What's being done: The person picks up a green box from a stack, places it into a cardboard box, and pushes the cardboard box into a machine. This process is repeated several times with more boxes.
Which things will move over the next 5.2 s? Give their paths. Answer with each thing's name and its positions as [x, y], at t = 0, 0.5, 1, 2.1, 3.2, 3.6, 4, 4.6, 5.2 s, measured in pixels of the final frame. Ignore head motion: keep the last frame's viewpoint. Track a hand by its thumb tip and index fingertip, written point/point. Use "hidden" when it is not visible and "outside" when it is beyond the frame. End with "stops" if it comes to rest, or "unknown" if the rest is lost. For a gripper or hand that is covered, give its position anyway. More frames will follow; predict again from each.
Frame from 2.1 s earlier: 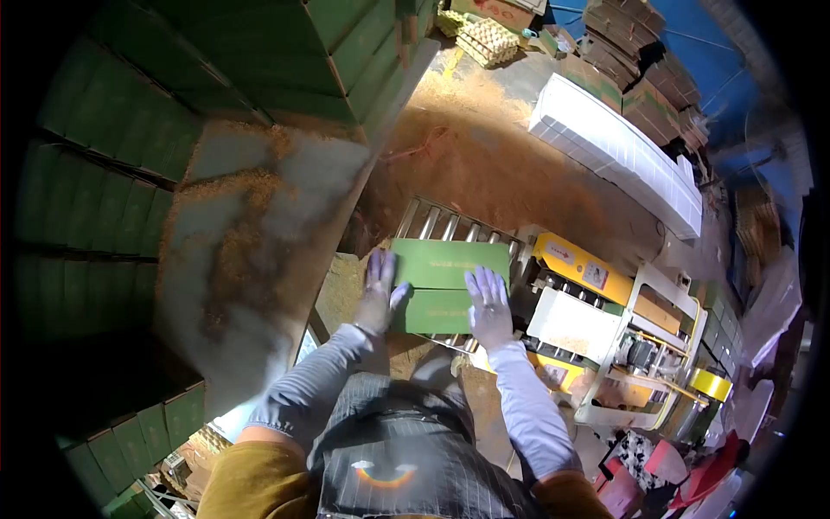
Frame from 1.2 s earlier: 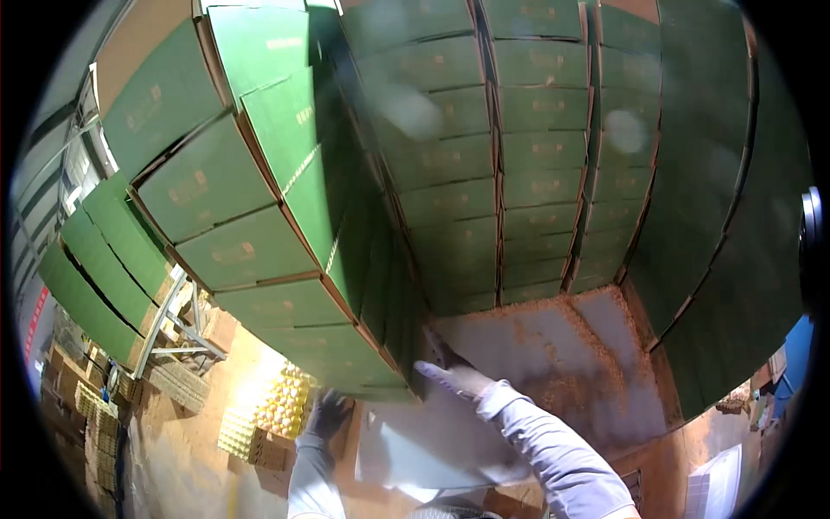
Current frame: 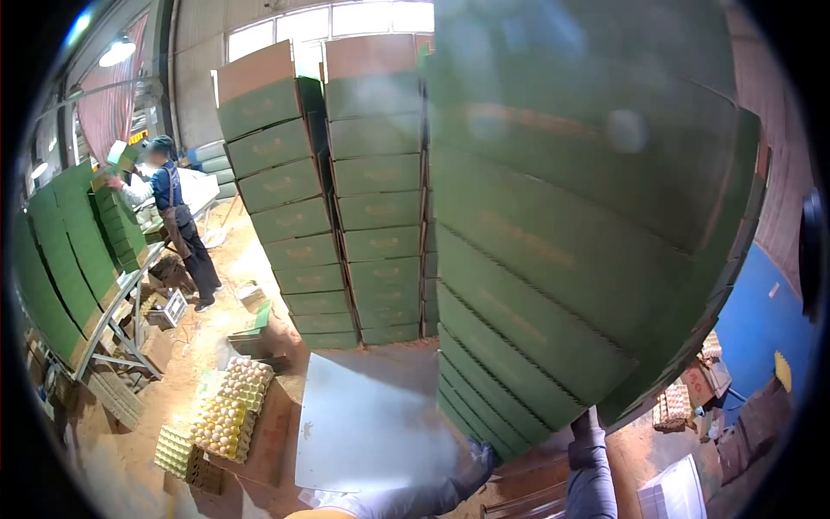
green cardboard box: [571, 123] [599, 108] [713, 431] outside hidden hidden hidden hidden hidden
green cardboard box: [545, 247] [579, 244] [579, 244] [579, 244] outside outside outside outside outside
green cardboard box: [521, 324] [605, 376] stops
green cardboard box: [506, 372] [519, 349] stops
green cardboard box: [493, 401] [502, 381] stops
green cardboard box: [479, 432] [476, 413] stops
left hand: [484, 449]/[493, 437] [682, 396]/[708, 348] [663, 425]/[684, 394] outside [568, 488]/[568, 493] outside [563, 517]/[571, 514] [538, 518]/[546, 515] [555, 503]/[574, 491]
right hand: [588, 384]/[569, 378] [720, 55]/[714, 22] outside/[685, 507] outside outside outside outside outside outside

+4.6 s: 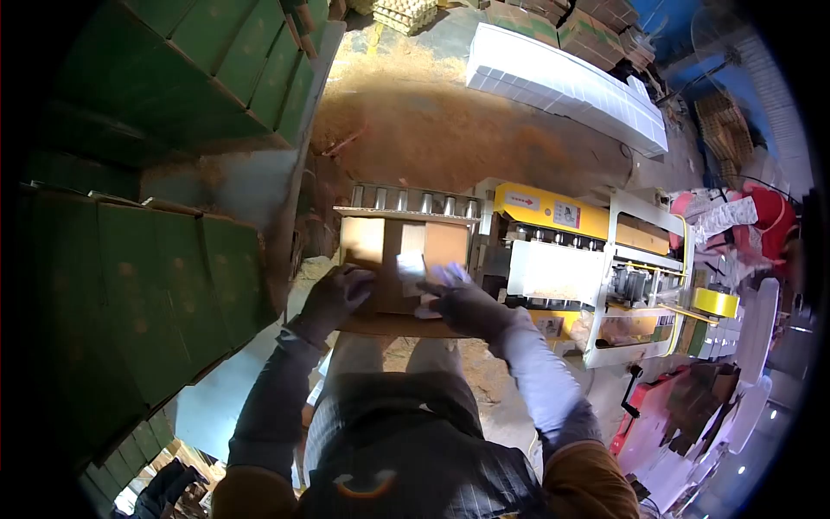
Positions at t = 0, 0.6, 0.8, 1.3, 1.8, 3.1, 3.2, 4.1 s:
green cardboard box: [52, 318] [52, 318] [52, 318] [52, 318] [216, 128] outside outside hidden
green cardboard box: [130, 305] [130, 305] [130, 305] [130, 305] [130, 305] [130, 305] hidden [422, 248]
left hand: [368, 288]/[370, 274] [361, 247]/[355, 218] [385, 266]/[375, 252] [211, 308]/[188, 251] [114, 314]/[105, 279] [290, 322]/[299, 284] [193, 322]/[192, 277] [378, 244]/[376, 220]
right hand: [444, 301]/[432, 291] [447, 258]/[473, 233] [450, 269]/[445, 245] unknown

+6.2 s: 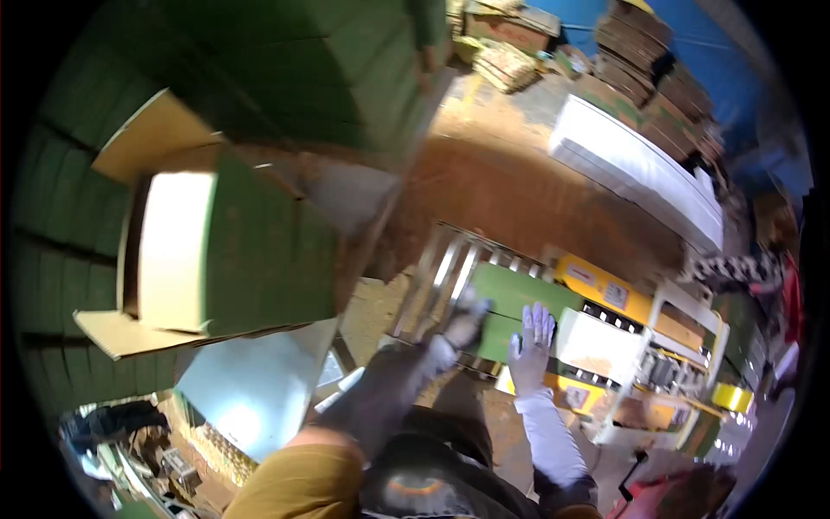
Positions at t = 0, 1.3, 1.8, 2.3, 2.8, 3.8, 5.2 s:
green cardboard box: [195, 244] [462, 299] [531, 328] [531, 328] hidden hidden hidden
green cardboard box: [279, 257] [279, 257] [279, 257] [444, 283] [468, 295] [568, 331] hidden
green cardboard box: [309, 262] [309, 262] [309, 262] [309, 262] [309, 262] [413, 284] [553, 337]
green cardboard box: [327, 266] [327, 266] [327, 266] [327, 266] [327, 266] [327, 266] [325, 299]
left hand: [483, 312]/[480, 307] [415, 295]/[417, 273] [414, 286]/[428, 260] [367, 267]/[394, 258] [431, 271]/[435, 246] [346, 275]/[376, 271] [393, 381]/[399, 376]
right hand: [505, 330]/[514, 300] [499, 309]/[531, 279] [324, 335]/[313, 282] [497, 367]/[487, 338] [502, 311]/[543, 287] [474, 363]/[452, 351] [393, 333]/[364, 335]

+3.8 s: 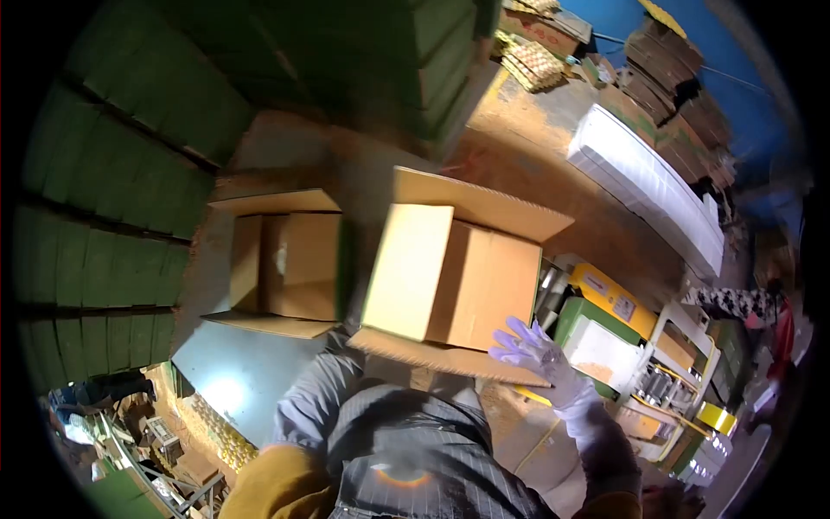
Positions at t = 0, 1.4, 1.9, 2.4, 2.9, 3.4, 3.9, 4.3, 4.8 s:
green cardboard box: [451, 279] [576, 343] [576, 343] hidden hidden hidden hidden hidden hidden
green cardboard box: [283, 266] [353, 285] [499, 300] [551, 318] [614, 301] hidden hidden hidden hidden
green cardboard box: hidden hidden hidden hidden hidden outside [213, 10] stops
green cardboard box: hidden hidden hidden hidden hidden [418, 18] [299, 105] stops
green cardboard box: hidden hidden hidden hidden hidden [403, 60] [372, 121] stops
green cardboard box: hidden hidden hidden hidden hidden [415, 116] [396, 160] stops
stack of green cardboard boxes: hidden hidden hidden hidden [370, 96] [415, 157] [424, 200] stops
left hand: [379, 263]/[409, 261] [407, 371]/[412, 366] [470, 303]/[483, 288] [499, 303]/[481, 278] [352, 153]/[348, 140] [318, 107]/[346, 108] [324, 233]/[276, 208] unknown
right hand: [501, 362]/[483, 350] [419, 326]/[392, 325] [513, 334]/[542, 309] [534, 334]/[543, 309] [491, 71]/[479, 67] [481, 124]/[470, 113] [469, 95]/[476, 70] unknown

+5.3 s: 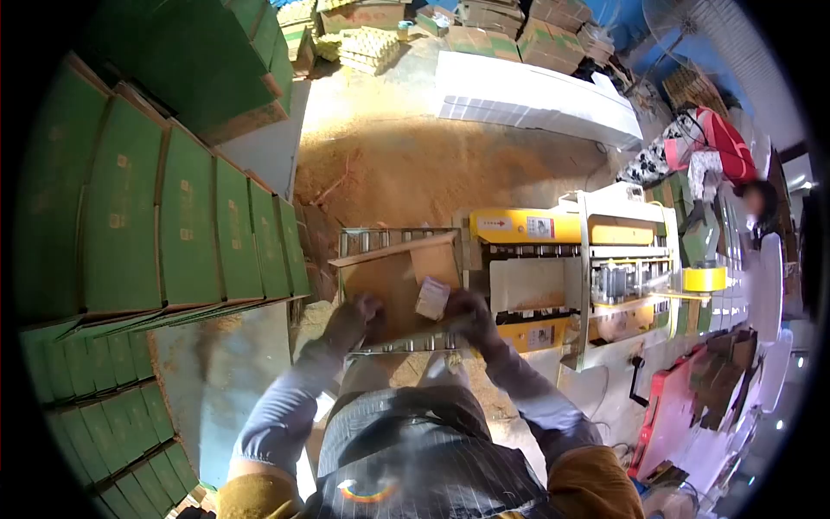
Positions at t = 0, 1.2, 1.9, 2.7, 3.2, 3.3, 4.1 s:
green cardboard box: [52, 195] [52, 195] hidden [394, 306] [408, 293] [441, 288] hidden
green cardboard box: [123, 201] [123, 201] [123, 201] [123, 201] [123, 201] [123, 201] [320, 106]
left hand: [373, 313]/[376, 299] [368, 293]/[342, 267] unknown
right hand: [445, 328]/[443, 302] [414, 293]/[415, 258] unknown

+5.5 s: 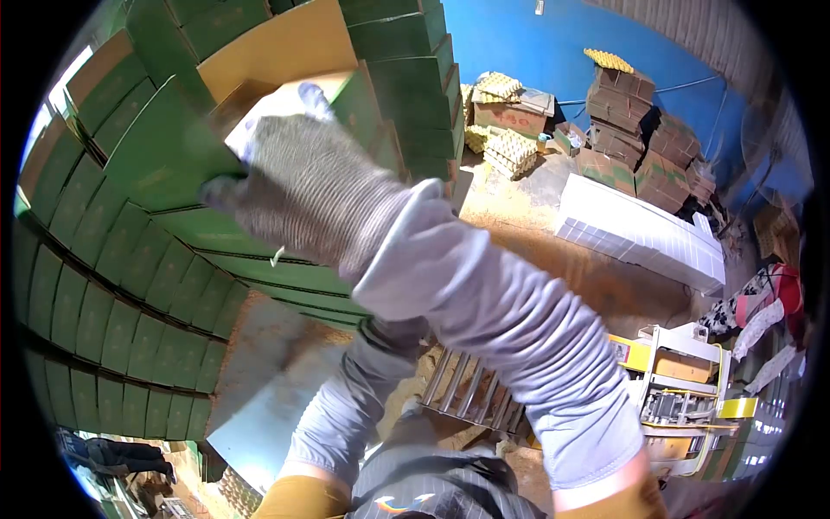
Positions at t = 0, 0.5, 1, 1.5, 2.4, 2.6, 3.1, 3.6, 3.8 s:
green cardboard box: [253, 136] [528, 342] [505, 367] [539, 383] [603, 412] hidden hidden hidden hidden
green cardboard box: [259, 234] [259, 234] [259, 234] [259, 234] [503, 378] [508, 366] [537, 372] hidden hidden
green cardboard box: [285, 272] [285, 272] [285, 272] [285, 272] [285, 272] [285, 272] [285, 272] [372, 251] [513, 296]
left hand: [398, 234]/[431, 208] [458, 314]/[481, 318] [490, 335]/[496, 318] [510, 353]/[512, 336] [457, 364]/[459, 356] [479, 374]/[487, 364] [495, 385]/[494, 365] [418, 285]/[435, 259] [444, 314]/[456, 296]
right hand: [235, 193]/[267, 160] [583, 400]/[578, 369] [534, 378]/[562, 356] [506, 355]/[519, 316] [530, 435]/[518, 417] [525, 401]/[548, 374] [534, 382]/[541, 359] [459, 344]/[446, 305] [577, 387]/[566, 360]

